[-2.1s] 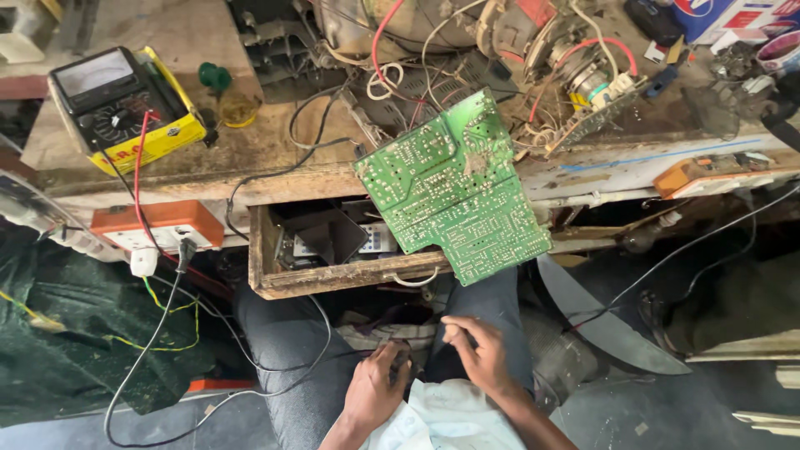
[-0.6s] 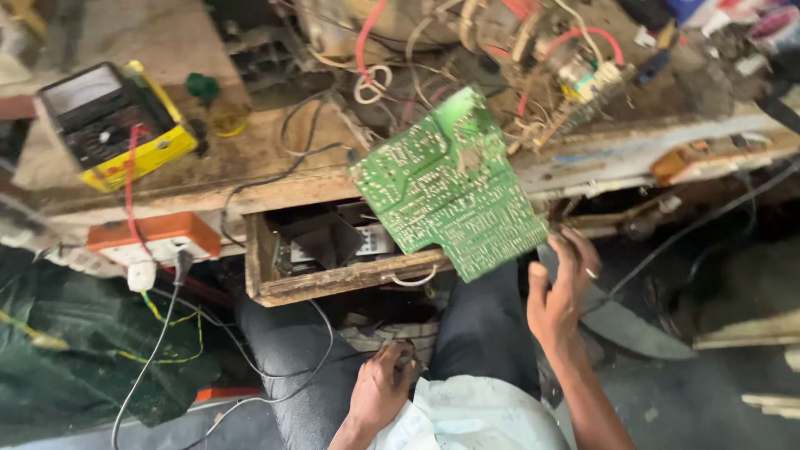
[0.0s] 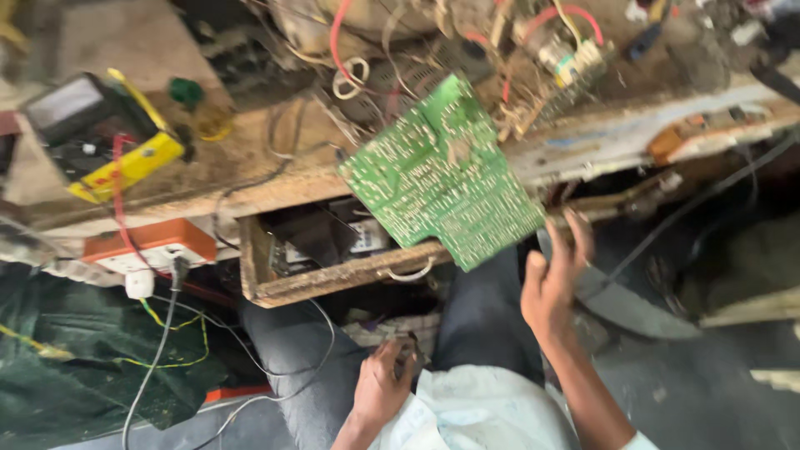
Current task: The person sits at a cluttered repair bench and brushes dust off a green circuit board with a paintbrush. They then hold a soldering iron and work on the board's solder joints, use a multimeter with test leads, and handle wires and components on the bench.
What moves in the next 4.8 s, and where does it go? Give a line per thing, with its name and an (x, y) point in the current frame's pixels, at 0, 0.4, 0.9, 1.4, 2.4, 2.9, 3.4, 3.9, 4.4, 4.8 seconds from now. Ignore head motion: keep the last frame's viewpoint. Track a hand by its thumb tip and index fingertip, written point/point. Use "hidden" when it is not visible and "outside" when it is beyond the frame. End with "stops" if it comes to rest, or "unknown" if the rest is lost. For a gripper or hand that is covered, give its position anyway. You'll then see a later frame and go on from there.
green circuit board: (444, 175) (444, 175) (444, 175) (444, 173) (466, 184) (477, 214) (469, 191) (461, 191) (455, 194) (445, 193)
black plug with cord: (179, 271) (179, 271) (182, 266) (238, 299) (343, 360) stops
left hand: (411, 357)/(407, 346) (275, 327)/(269, 326) (183, 278)/(171, 287) (307, 315)/(296, 302) (421, 131)/(399, 113) (398, 265)/(343, 213) (438, 295)/(398, 243) (436, 293)/(415, 248) stops
right hand: (534, 253)/(557, 224) (557, 247)/(569, 223) (586, 229)/(572, 221) (564, 226)/(531, 243) (580, 242)/(539, 266) (617, 245)/(592, 227) (580, 200)/(573, 177) (543, 122)/(532, 107) (417, 126)/(404, 97) (414, 120)/(413, 109)

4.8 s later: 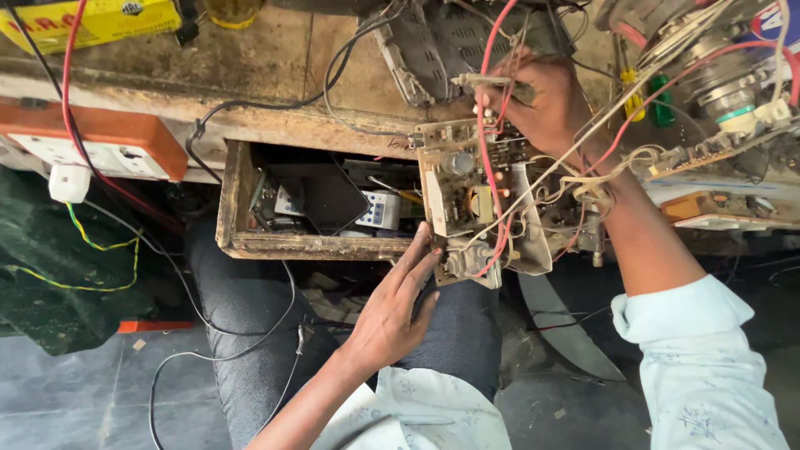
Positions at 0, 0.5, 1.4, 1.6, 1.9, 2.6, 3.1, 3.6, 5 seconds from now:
green circuit board: (500, 200) (501, 199) (500, 198) (501, 198) (499, 197) (500, 197) (503, 200) (526, 230) (500, 168)
left hand: (435, 299)/(438, 249) (434, 298)/(438, 249) (435, 297)/(438, 250) (435, 298)/(438, 250) (435, 298)/(438, 249) (430, 278)/(430, 257) (423, 272)/(427, 247) (411, 256)/(415, 235) (383, 200)/(381, 180)
right hand: (480, 99)/(482, 85) (498, 118)/(498, 106) (496, 117)/(506, 111) (500, 118)/(508, 115) (514, 95)/(517, 89) (632, 184)/(628, 173) (609, 221)/(608, 207) (605, 247)/(619, 236) (534, 283)/(530, 278)

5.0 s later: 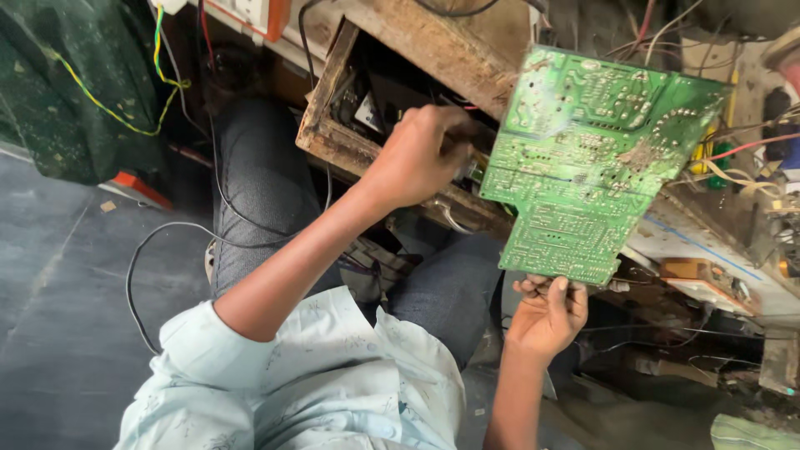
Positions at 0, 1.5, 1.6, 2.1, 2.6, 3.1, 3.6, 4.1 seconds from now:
green circuit board: (590, 162) (612, 168) (611, 168) (612, 168) (608, 165) (594, 176) (588, 174) (576, 171)
left hand: (466, 148)/(472, 129) (482, 135)/(486, 127) (481, 134)/(484, 127) (476, 133)/(479, 125) (478, 132)/(481, 127) (486, 142)/(469, 134) (435, 62)/(439, 61) (341, 91)/(342, 84)
right hand: (560, 281)/(556, 276) (557, 283)/(551, 273) (557, 283)/(552, 273) (559, 286)/(554, 274) (552, 280)/(549, 271) (529, 272)/(525, 263) (518, 275)/(510, 265) (399, 283)/(401, 267)

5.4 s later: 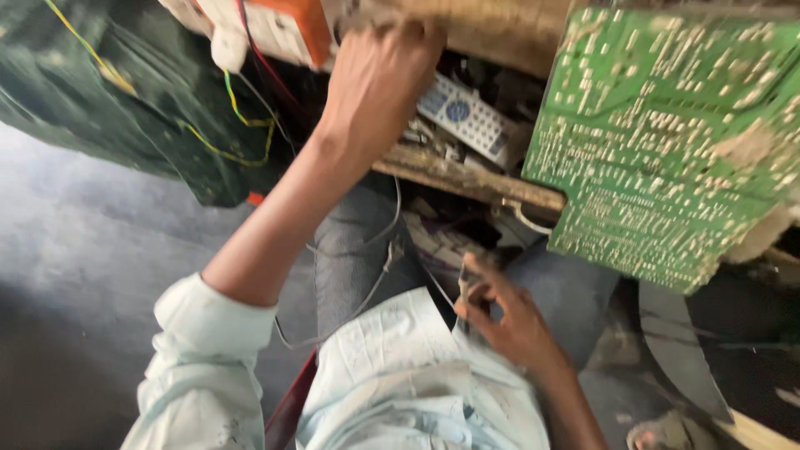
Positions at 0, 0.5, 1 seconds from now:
soldering iron: (466, 290) (513, 318) (616, 272)
right hand: (463, 311)/(468, 263) (484, 321)/(504, 314) (600, 274)/(621, 251)

